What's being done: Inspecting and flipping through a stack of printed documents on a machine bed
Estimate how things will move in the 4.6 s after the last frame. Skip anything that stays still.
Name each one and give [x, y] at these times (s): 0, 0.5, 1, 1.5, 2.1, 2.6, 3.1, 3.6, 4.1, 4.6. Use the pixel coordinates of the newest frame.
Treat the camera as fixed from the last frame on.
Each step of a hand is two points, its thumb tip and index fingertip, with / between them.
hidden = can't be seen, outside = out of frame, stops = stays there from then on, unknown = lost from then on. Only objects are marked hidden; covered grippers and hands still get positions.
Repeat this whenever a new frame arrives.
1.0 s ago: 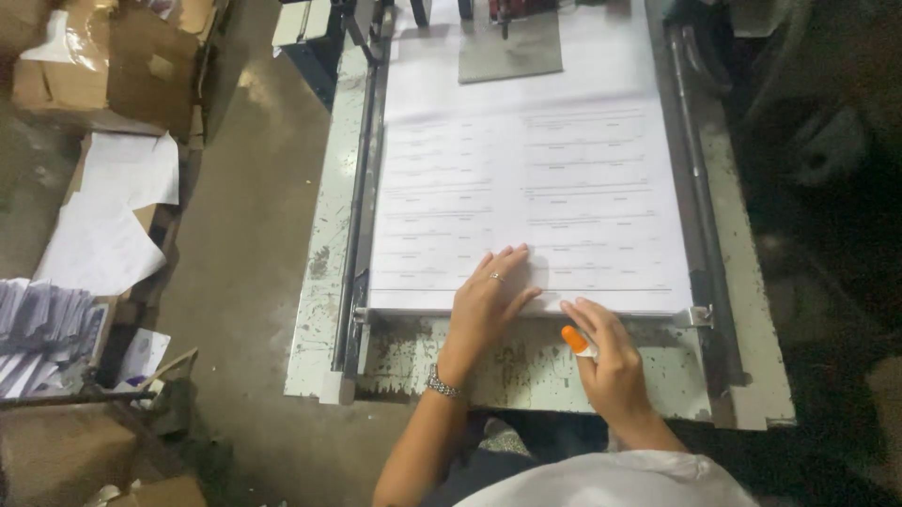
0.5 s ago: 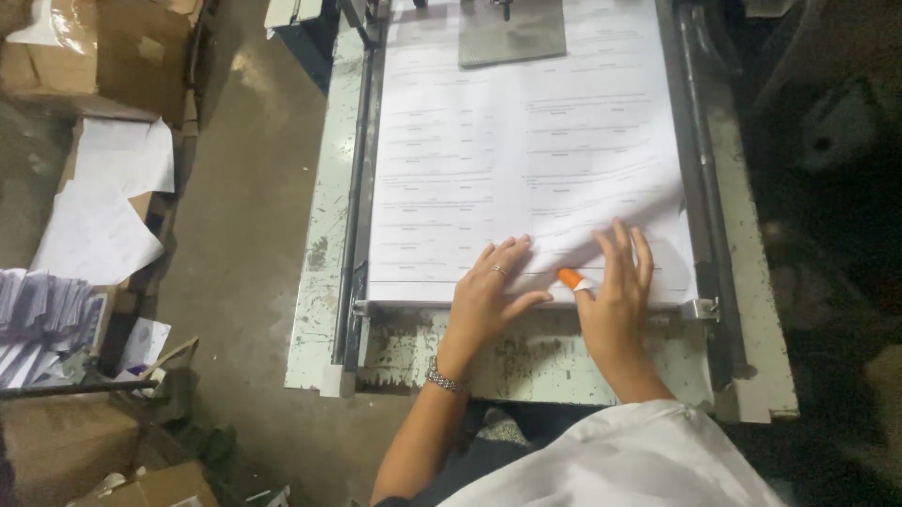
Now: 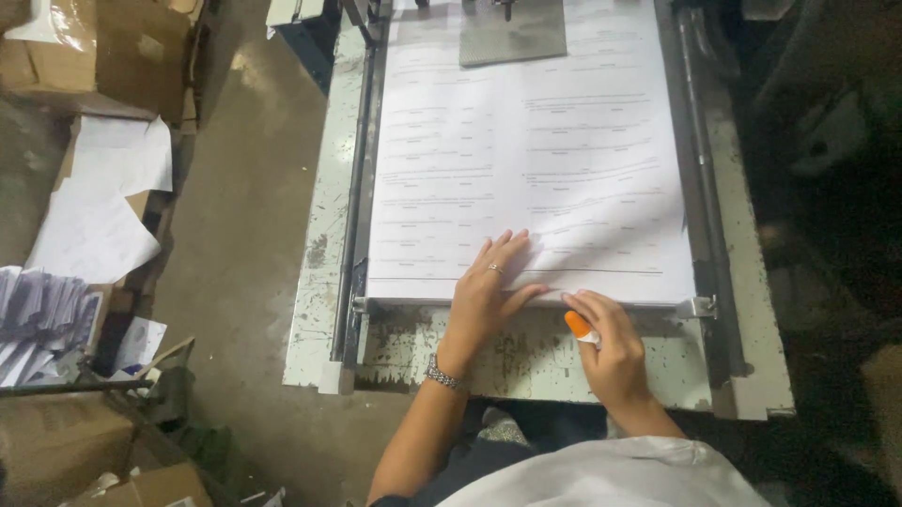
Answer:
left hand: [547, 293]/[530, 239] [542, 279]/[533, 244] [542, 284]/[534, 246] [544, 288]/[539, 260] [543, 288]/[540, 263] [548, 292]/[541, 253] [540, 283]/[537, 251] [539, 275]/[536, 248] stops
right hand: [570, 313]/[571, 296] [581, 285]/[610, 255] [567, 276]/[599, 247] [570, 278]/[584, 262] [591, 289]/[585, 267] [592, 277]/[579, 261] [564, 329]/[559, 310] [588, 291]/[604, 270] [576, 270]/[593, 246] [569, 325]/[559, 304]

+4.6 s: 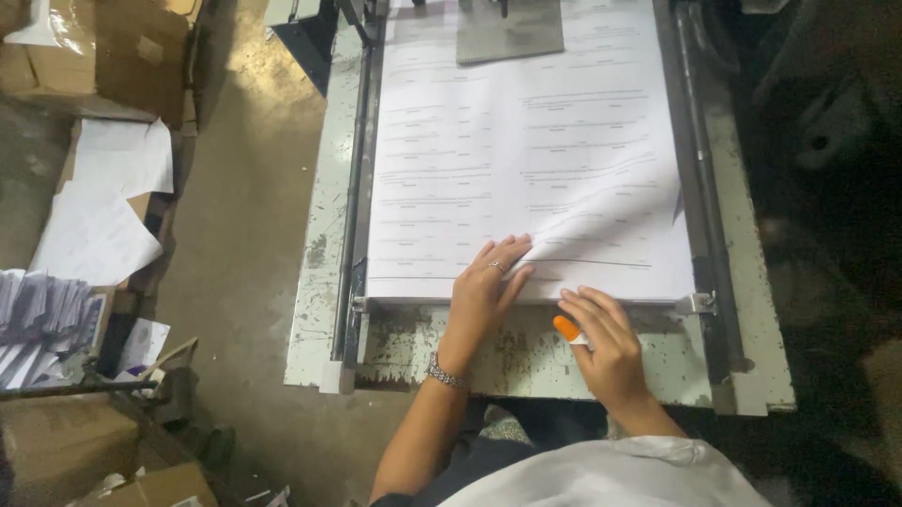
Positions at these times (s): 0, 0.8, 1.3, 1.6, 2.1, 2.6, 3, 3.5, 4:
left hand: [533, 271]/[533, 247] [528, 268]/[534, 249] [529, 269]/[537, 252] [542, 286]/[536, 248] [545, 284]/[528, 241] [540, 275]/[531, 242] [549, 286]/[531, 241] [544, 280]/[531, 245] [544, 280]/[528, 239]
right hand: [566, 322]/[557, 301] [543, 331]/[557, 291] [575, 284]/[607, 256] [562, 265]/[598, 227] [562, 321]/[561, 299] [580, 281]/[589, 255] [575, 271]/[587, 248] [572, 273]/[575, 251] [552, 322]/[551, 300]

